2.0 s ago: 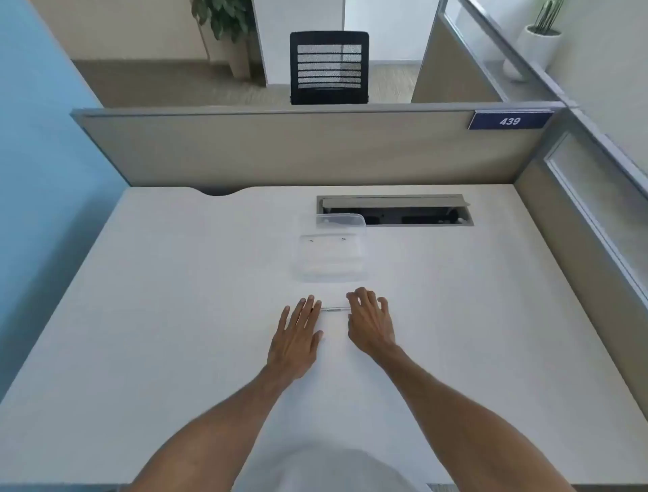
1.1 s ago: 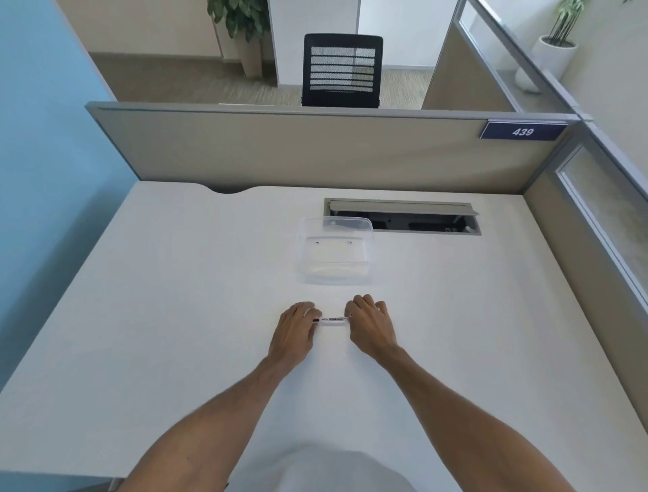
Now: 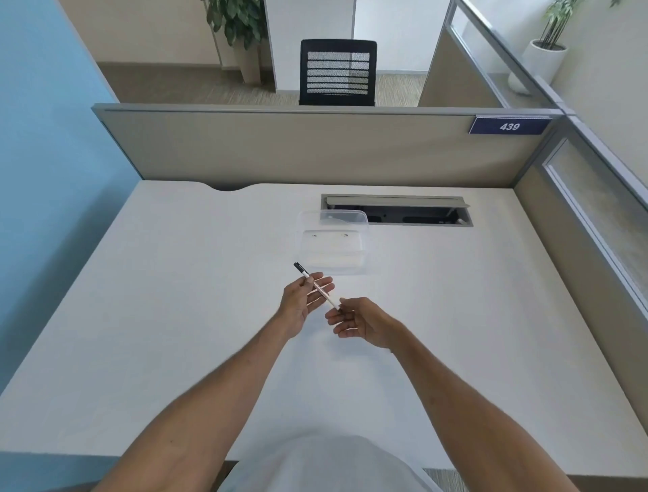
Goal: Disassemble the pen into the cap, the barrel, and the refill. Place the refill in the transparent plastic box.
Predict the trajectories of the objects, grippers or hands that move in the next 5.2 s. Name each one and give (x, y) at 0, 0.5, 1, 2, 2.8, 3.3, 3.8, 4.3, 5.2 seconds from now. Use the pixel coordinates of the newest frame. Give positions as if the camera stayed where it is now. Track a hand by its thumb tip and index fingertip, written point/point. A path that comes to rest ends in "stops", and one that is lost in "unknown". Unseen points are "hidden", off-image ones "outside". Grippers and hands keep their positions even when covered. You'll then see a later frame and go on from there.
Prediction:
white pen barrel with black tip: (316, 285) (315, 279) (309, 278) (307, 280) (299, 287) (295, 294) (294, 295) (293, 291) (302, 293)
short black pen cap: hidden hidden hidden hidden (330, 299) (348, 298) (360, 298) stops
left hand: (311, 279)/(323, 279) (314, 275)/(323, 274) (310, 275)/(317, 275) (312, 281)/(320, 281) (307, 292)/(313, 284) (299, 296)/(298, 292) (297, 299)/(297, 294) (294, 294)/(293, 288) (301, 296)/(308, 293)
right hand: (341, 304)/(329, 318) (335, 306)/(319, 315) (332, 300)/(330, 316) (328, 298)/(327, 316) (340, 304)/(333, 304) (358, 304)/(354, 306) (366, 304)/(368, 303) (367, 298)/(365, 303) (372, 303)/(367, 303)

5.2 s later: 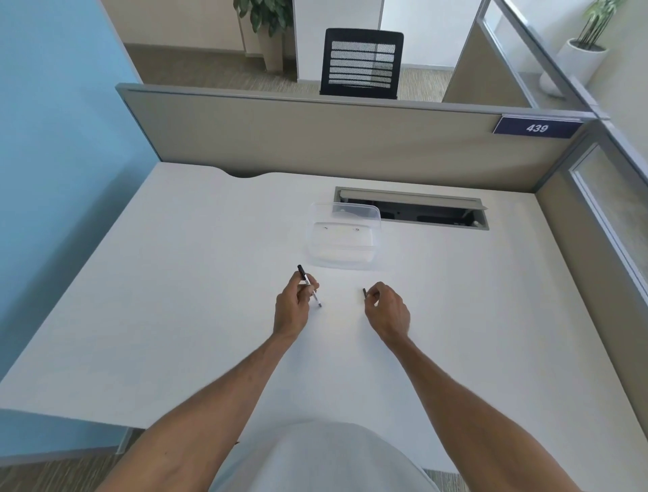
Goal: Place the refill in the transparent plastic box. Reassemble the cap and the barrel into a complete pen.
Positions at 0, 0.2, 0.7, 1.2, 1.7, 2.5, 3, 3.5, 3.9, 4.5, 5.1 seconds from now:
white pen barrel with black tip: (308, 284) (303, 272) (285, 256) (284, 277) (288, 282) (293, 270) (291, 269) (303, 280) (312, 293) (318, 305) (308, 293)
thin dark pen refill: (319, 303) (317, 300) (321, 310) (321, 310) (318, 303) (327, 224) (315, 235) stops
thin dark pen refill: hidden hidden hidden (391, 332) (391, 332) (391, 332) (391, 332) (391, 332) (391, 332) (391, 329) (358, 301)
left hand: (307, 287)/(314, 284) (302, 274)/(310, 266) (285, 257)/(286, 247) (284, 279)/(288, 273) (288, 283)/(293, 277) (293, 270)/(296, 264) (291, 269)/(294, 263) (303, 281)/(307, 275) (314, 295)/(306, 283) (318, 308)/(310, 298) (310, 295)/(308, 291)
right hand: (378, 300)/(373, 299) (374, 299)/(367, 299) (353, 294)/(350, 300) (334, 303)/(328, 305) (326, 308)/(326, 307) (331, 225)/(331, 226) (333, 225)/(329, 228) (362, 242)/(357, 246) (397, 309)/(394, 307) (398, 334)/(398, 336) (362, 305)/(361, 302)

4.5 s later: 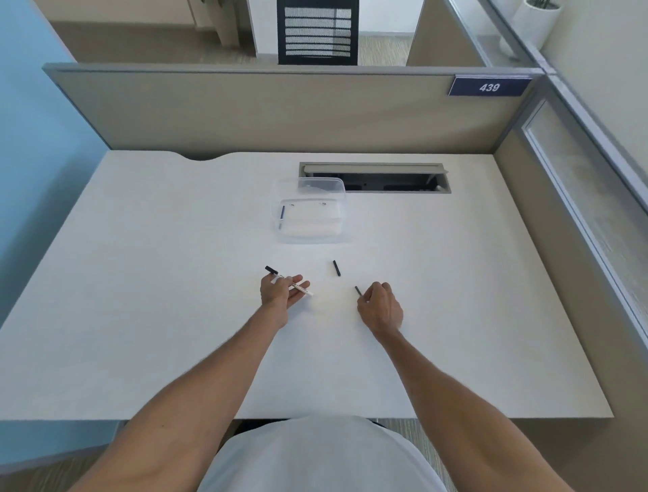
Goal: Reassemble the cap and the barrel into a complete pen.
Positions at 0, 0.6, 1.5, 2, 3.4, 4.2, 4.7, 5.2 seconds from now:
white pen barrel with black tip: (290, 281) (278, 269) (279, 261) (282, 257) (278, 256) (273, 253) stops
short black pen cap: (336, 268) hidden hidden hidden (337, 266) (318, 263) (304, 259) (306, 259)
thin dark pen refill: (361, 295) (326, 271) (311, 270) (306, 260) hidden hidden hidden hidden
left hand: (289, 284)/(281, 275) (280, 272)/(278, 268) (279, 263)/(280, 260) (281, 259)/(282, 256) (279, 258)/(278, 252) (275, 254)/(274, 251) stops
right hand: (369, 299)/(370, 301) (331, 276)/(330, 273) (316, 275)/(313, 270) (305, 262)/(304, 255) (341, 276)/(342, 272) (330, 269)/(327, 266) (315, 264)/(313, 262) (317, 264)/(314, 261)

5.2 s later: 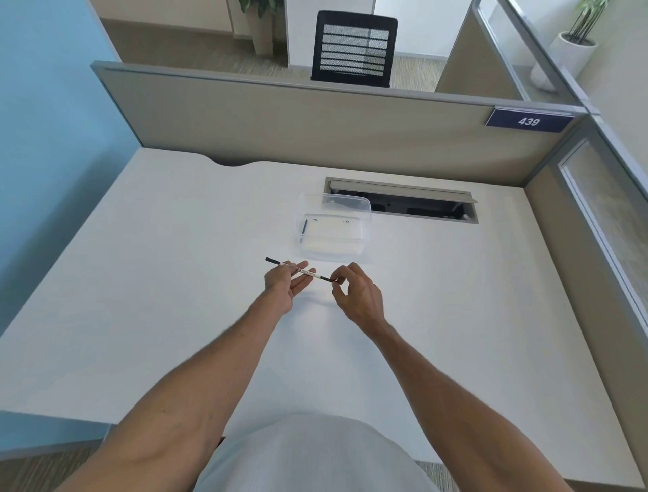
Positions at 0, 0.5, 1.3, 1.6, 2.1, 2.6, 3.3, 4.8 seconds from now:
white pen barrel with black tip: (293, 267) (299, 269) (331, 275) (342, 279) (358, 284) (364, 286) (364, 286) (330, 288)
short black pen cap: (327, 279) (331, 279) (360, 267) (371, 266) (382, 264) (394, 263) (394, 265) hidden
left hand: (297, 269)/(292, 265) (302, 269)/(298, 266) (316, 277)/(319, 275) (328, 286)/(330, 287) (343, 296)/(348, 301) (346, 291)/(352, 306) (343, 294)/(352, 302) (303, 292)/(309, 286)
right hand: (338, 285)/(335, 282) (335, 285)/(334, 276) (356, 271)/(352, 273) (362, 272)/(357, 275) (384, 259)/(362, 263) (388, 258)/(387, 281) (390, 259)/(385, 280) (358, 293)/(353, 289)

